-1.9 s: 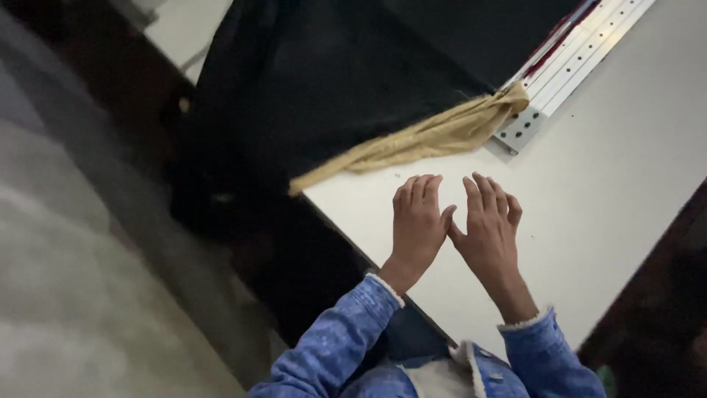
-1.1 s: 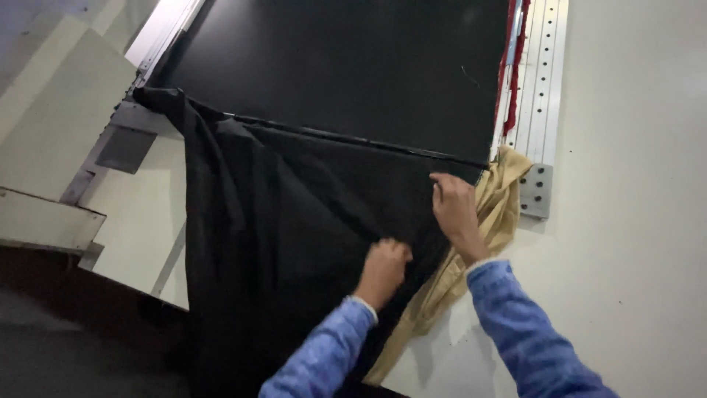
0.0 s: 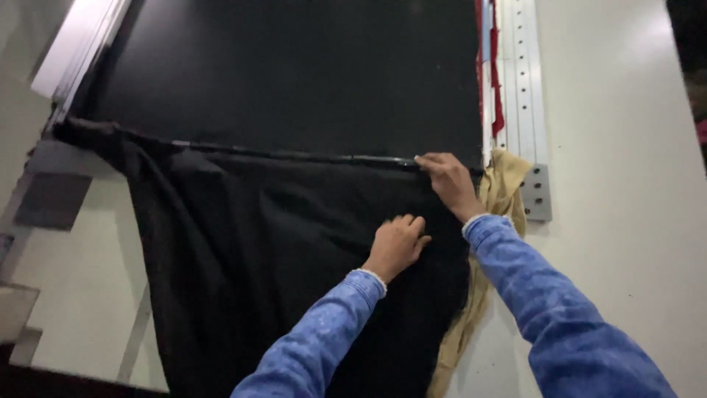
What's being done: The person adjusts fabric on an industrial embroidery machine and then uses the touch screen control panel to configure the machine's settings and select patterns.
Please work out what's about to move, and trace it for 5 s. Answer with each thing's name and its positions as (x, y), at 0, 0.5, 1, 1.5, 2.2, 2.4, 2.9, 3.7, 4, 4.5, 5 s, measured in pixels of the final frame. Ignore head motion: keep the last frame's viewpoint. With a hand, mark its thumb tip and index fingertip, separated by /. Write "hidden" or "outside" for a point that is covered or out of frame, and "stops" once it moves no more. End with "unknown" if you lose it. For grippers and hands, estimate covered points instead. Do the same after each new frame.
black fabric: (309, 249) (291, 210) (312, 152) (312, 152) (308, 221) (303, 223) (301, 213) (300, 230) (300, 230) (300, 230) (260, 226)
long black frame clip: (418, 164) (404, 142) (409, 116) (415, 139) stops
long black frame clip: (282, 154) (282, 154) (282, 154) (282, 154) (316, 140) (330, 138) (321, 126) (290, 140) (282, 134) stops
long black frame clip: hidden hidden hidden hidden (213, 121) (213, 121) hidden hidden hidden hidden (202, 131)
left hand: (428, 239)/(418, 232) (429, 247)/(431, 208) (391, 74)/(378, 67) (386, 75)/(372, 73) (275, 165)/(281, 159) (277, 155)/(280, 152) (265, 143)/(261, 156) (242, 88)/(239, 98) (249, 84)/(231, 74) (242, 110)/(231, 95) (163, 191)/(159, 175)
right hand: (427, 164)/(419, 163) (413, 148)/(403, 145) (414, 124)/(408, 119) (436, 70)/(430, 109) (284, 130)/(286, 127) (284, 126)/(286, 123) (282, 117)/(272, 113) (274, 138)/(265, 130) (259, 117)/(254, 115) (253, 111)/(266, 131) (177, 132)/(181, 128)

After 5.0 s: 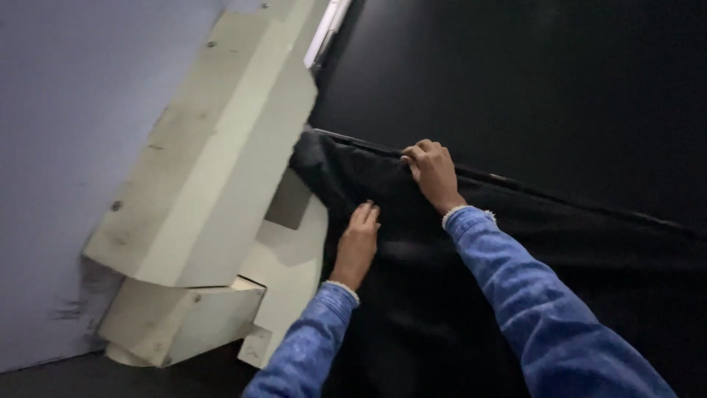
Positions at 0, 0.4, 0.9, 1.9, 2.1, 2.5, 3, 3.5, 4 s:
black fabric: (453, 276) (422, 262) (429, 271) outside stops
long black frame clip: (398, 153) (374, 150) (411, 137) (394, 154) (394, 154) (394, 154) (394, 154) hidden hidden
left hand: (381, 228)/(377, 208) (363, 197)/(354, 200) (365, 190)/(354, 201) (390, 81)/(375, 86) (390, 80)/(371, 81) (431, 181)/(416, 162) outside outside outside
right hand: (405, 161)/(408, 156) (362, 149)/(362, 144) (409, 137)/(397, 130) (479, 69)/(463, 95) (410, 109)/(414, 130) (446, 230)/(445, 218) outside outside outside

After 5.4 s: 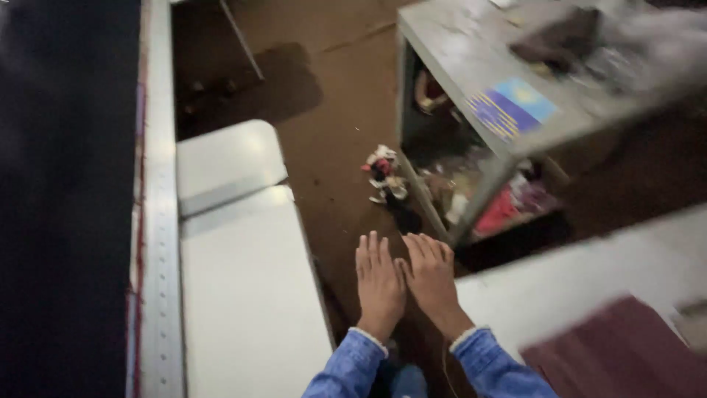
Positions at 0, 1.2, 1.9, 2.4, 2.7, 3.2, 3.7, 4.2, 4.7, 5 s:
left hand: (400, 259)/(388, 237) outside outside outside outside outside outside outside outside outside
right hand: (403, 258)/(407, 234) outside outside outside outside outside outside outside outside outside

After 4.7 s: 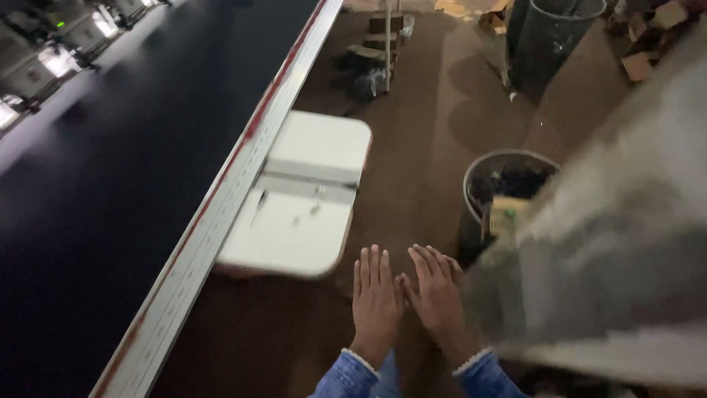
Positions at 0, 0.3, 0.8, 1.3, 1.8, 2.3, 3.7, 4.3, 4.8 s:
left hand: (398, 277)/(384, 253) (412, 145)/(402, 130) (441, 29)/(436, 23) outside outside outside outside outside outside
right hand: (403, 275)/(411, 250) (417, 137)/(421, 122) (444, 21)/(449, 11) outside outside outside outside outside outside

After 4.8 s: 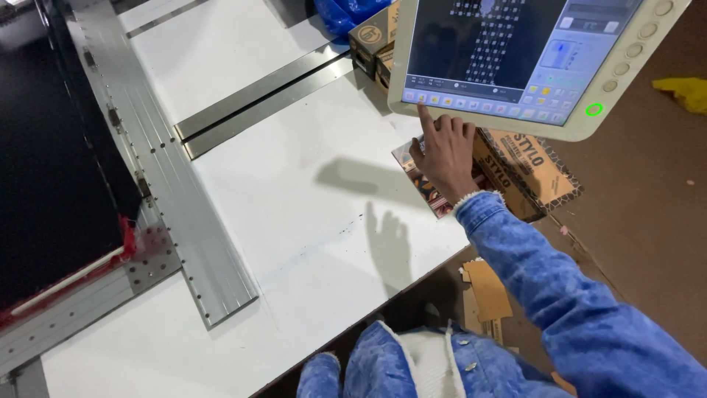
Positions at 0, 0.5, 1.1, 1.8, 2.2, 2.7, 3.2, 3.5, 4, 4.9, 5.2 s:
left hand: (349, 386)/(341, 387) (378, 390)/(374, 397) (396, 299)/(401, 311) (457, 177)/(443, 177) (412, 204)/(412, 220) (417, 196)/(425, 202) (409, 235)/(405, 246) (424, 211)/(402, 239) (445, 153)/(451, 118) (448, 163)/(445, 117) (448, 168)/(447, 117)
right hand: (416, 143)/(422, 105) (421, 145)/(427, 108) (434, 162)/(451, 123) (458, 180)/(481, 150) (506, 147)/(531, 118) (517, 143)/(543, 114) (563, 29)/outside (542, 88)/(564, 63) (491, 162)/(516, 133) (508, 168)/(548, 131) (506, 169)/(549, 130)

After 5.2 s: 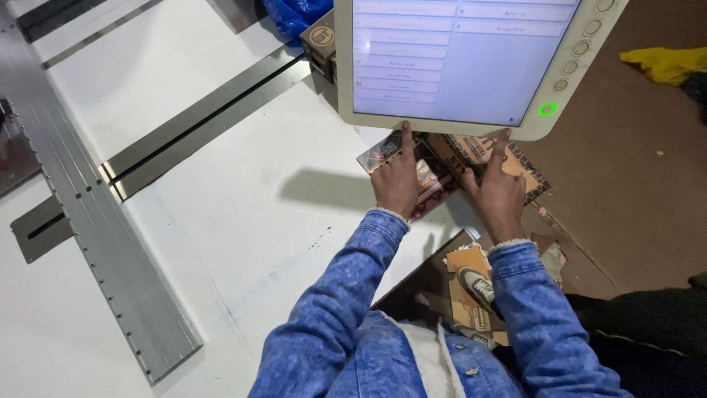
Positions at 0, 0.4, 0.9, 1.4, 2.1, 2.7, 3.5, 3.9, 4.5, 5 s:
left hand: (409, 176)/(402, 125) (410, 177)/(403, 124) (411, 177)/(402, 125) (409, 176)/(403, 124) (407, 174)/(403, 122) (409, 172)/(403, 122) (347, 278)/(337, 285) (358, 277)/(357, 284) (387, 273)/(381, 290) (383, 290)/(382, 299)
right hand: (467, 174)/(505, 131) (467, 170)/(506, 128) (462, 176)/(501, 133) (461, 174)/(502, 130) (432, 174)/(455, 128) (436, 173)/(455, 129) (447, 169)/(466, 127) (457, 176)/(473, 125) (451, 177)/(472, 127) (449, 176)/(472, 127)

